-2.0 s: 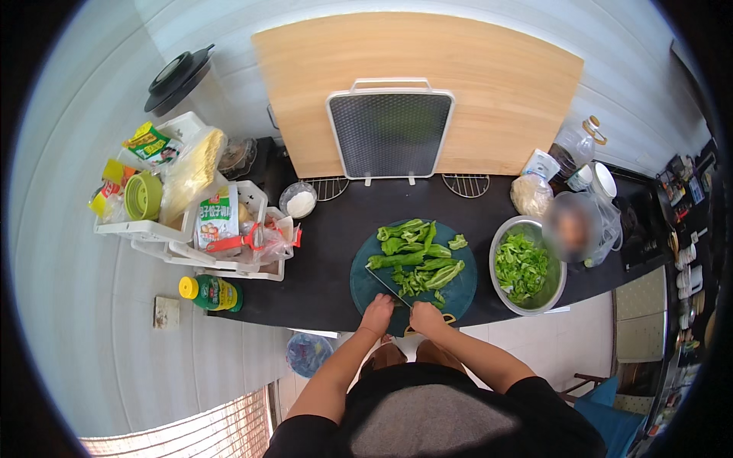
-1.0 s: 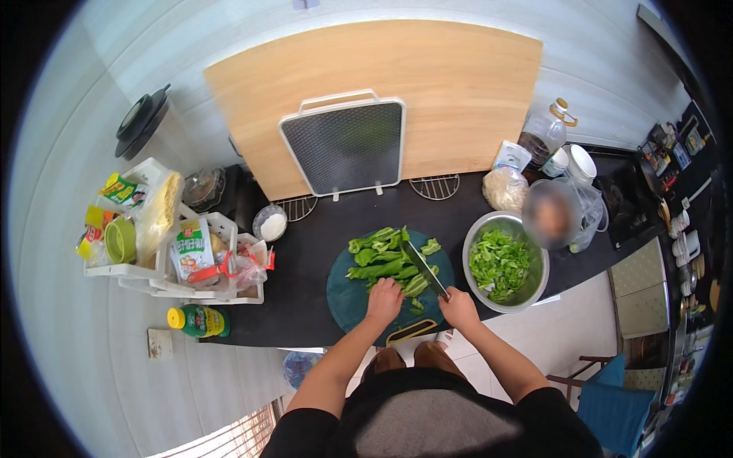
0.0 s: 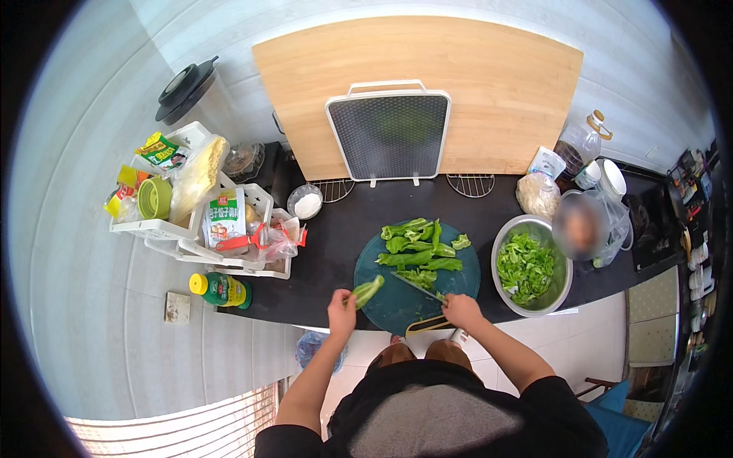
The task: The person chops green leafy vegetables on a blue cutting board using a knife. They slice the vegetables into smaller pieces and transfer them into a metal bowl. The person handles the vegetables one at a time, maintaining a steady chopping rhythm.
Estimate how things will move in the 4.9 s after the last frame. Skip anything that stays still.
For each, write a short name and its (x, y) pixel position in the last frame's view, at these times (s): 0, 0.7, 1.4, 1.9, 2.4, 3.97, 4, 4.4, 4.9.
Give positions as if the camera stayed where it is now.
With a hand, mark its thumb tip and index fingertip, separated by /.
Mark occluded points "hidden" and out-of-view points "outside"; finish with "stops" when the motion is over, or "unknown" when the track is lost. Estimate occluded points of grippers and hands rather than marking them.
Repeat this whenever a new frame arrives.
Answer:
kitchen knife: (419, 287) (407, 294) (401, 296) (400, 290) (392, 278) (393, 297) (392, 298) (390, 280) (387, 297)
pale green split pepper: (366, 292) (394, 299) (395, 302) (395, 300) (397, 301) (392, 301) stops
left hand: (355, 295)/(351, 295) (389, 306)/(383, 299) (392, 307)/(385, 302) (394, 307)/(387, 304) (399, 308)/(390, 303) (388, 317)/(390, 313) stops
right hand: (443, 307)/(449, 307) (432, 313)/(437, 311) (427, 315)/(432, 314) (423, 310)/(429, 310) (414, 303)/(420, 303) (421, 316)/(425, 315) (421, 316)/(425, 315) (412, 303)/(417, 302) (413, 315)/(416, 314)

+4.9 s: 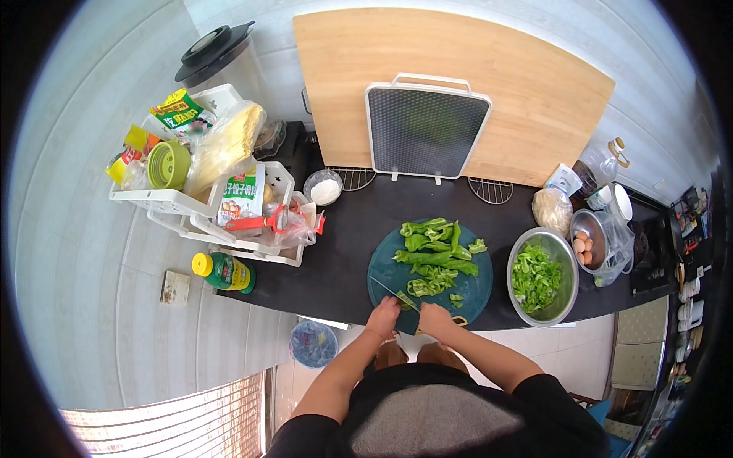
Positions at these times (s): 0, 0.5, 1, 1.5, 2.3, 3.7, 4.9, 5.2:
kitchen knife: (396, 294) (399, 292) (400, 281) (441, 277) (407, 311) (400, 301) (420, 300) (425, 298)
pale green split pepper: (402, 301) (400, 303) (399, 304) (402, 293) (368, 269) (382, 293) hidden hidden
left hand: (395, 313)/(397, 310) (395, 311)/(397, 308) (396, 311)/(397, 309) (405, 289)/(401, 287) (363, 265)/(364, 264) (384, 296)/(383, 296) (363, 277)/(358, 277) (341, 259)/(336, 261)
right hand: (422, 314)/(425, 314) (424, 314)/(429, 315) (416, 308)/(421, 309) (451, 308)/(456, 311) (437, 327)/(441, 326) (428, 320)/(431, 317) (444, 320)/(450, 321) (447, 316)/(451, 316)

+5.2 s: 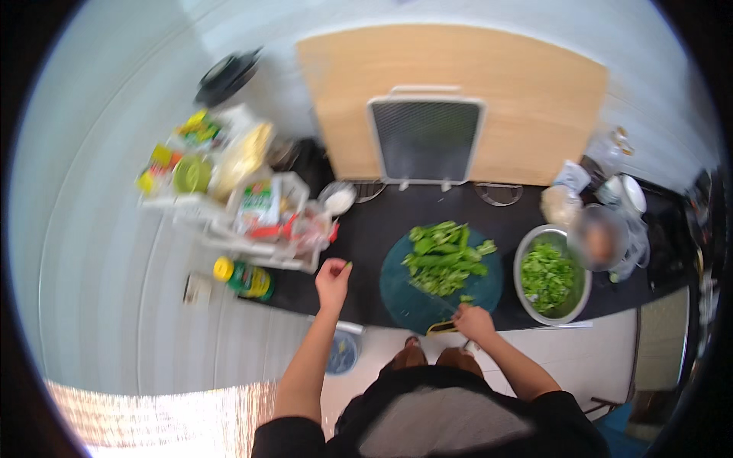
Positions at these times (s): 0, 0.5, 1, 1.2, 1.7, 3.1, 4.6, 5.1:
kitchen knife: (434, 300) (455, 307) (482, 311) (493, 313) (493, 275) (456, 277) (439, 289) (427, 272)
long green pepper: (432, 261) (432, 261) (432, 261) (432, 261) (432, 261) (416, 290) (425, 298) (420, 295)
left hand: (350, 265)/(345, 267) (529, 245)/(526, 240) (608, 238)/(613, 227) (597, 236)/(599, 227) (399, 249)/(399, 244) (402, 292)/(400, 291) (421, 309)/(420, 309) (418, 305)/(423, 302)
right hand: (456, 316)/(461, 316) (478, 327)/(483, 322) (501, 326)/(505, 321) (506, 325)/(508, 322) (505, 307)/(511, 309) (473, 301)/(481, 301) (464, 312)/(465, 311) (450, 296)/(456, 299)

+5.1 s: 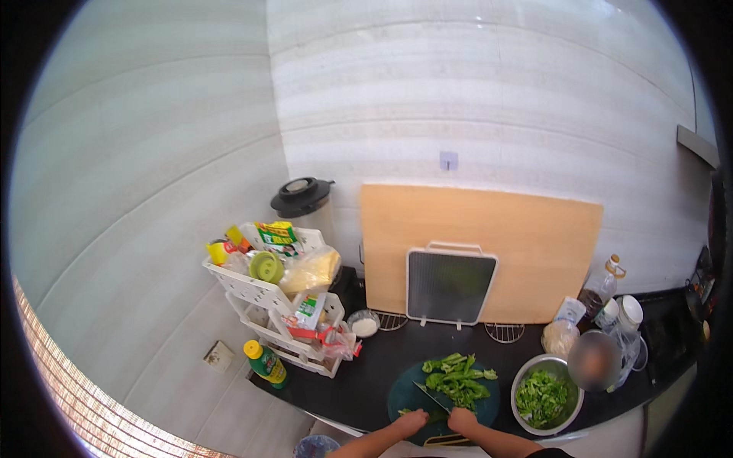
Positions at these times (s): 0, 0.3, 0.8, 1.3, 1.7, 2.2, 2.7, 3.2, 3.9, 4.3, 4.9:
kitchen knife: (433, 397) (444, 401) (441, 395) (440, 398) (440, 401) (444, 399) (443, 400) (442, 401) (451, 402) (441, 411) (417, 405)

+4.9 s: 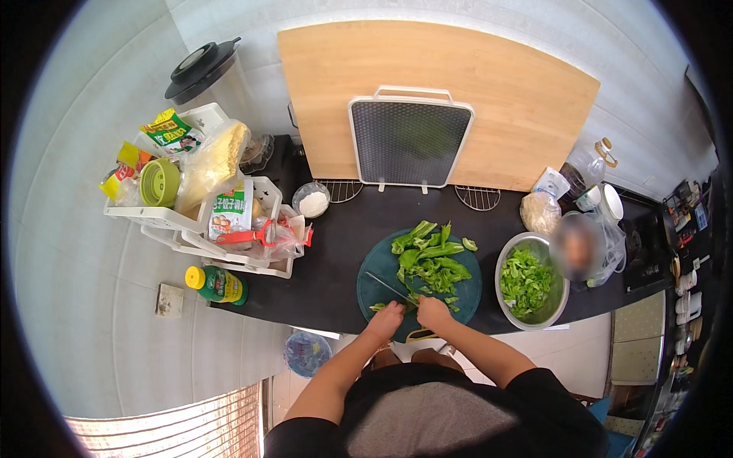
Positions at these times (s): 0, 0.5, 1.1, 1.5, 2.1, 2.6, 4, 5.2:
kitchen knife: (392, 289) (414, 299) (414, 282) (408, 300) (409, 298) (416, 286) (404, 301) (385, 301)
right hand: (422, 308)/(424, 306) (438, 318)/(442, 318) (431, 307)/(437, 309) (434, 322)/(435, 323) (432, 323)/(433, 320) (436, 311)/(440, 312) (431, 326)/(433, 325) (415, 325)/(416, 324)

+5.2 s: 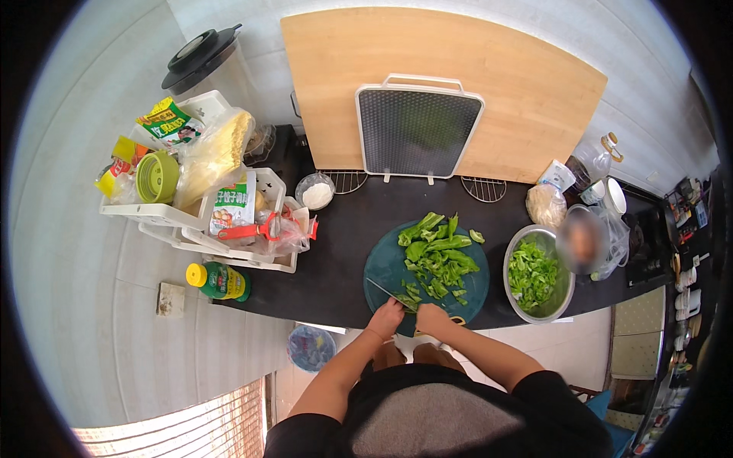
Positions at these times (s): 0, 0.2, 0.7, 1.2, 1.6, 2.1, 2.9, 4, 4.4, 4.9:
kitchen knife: (391, 295) (388, 281) (397, 294) (406, 284) (398, 299) (413, 281) (418, 274) (405, 281) (391, 298) (417, 280)
right hand: (421, 319)/(423, 318) (412, 310)/(414, 308) (424, 315)/(427, 313) (429, 307)/(433, 308) (422, 323)/(425, 319) (435, 307)/(439, 308) (436, 303)/(439, 303) (427, 307)/(432, 308) (421, 321)/(423, 319) (437, 308)/(440, 310)

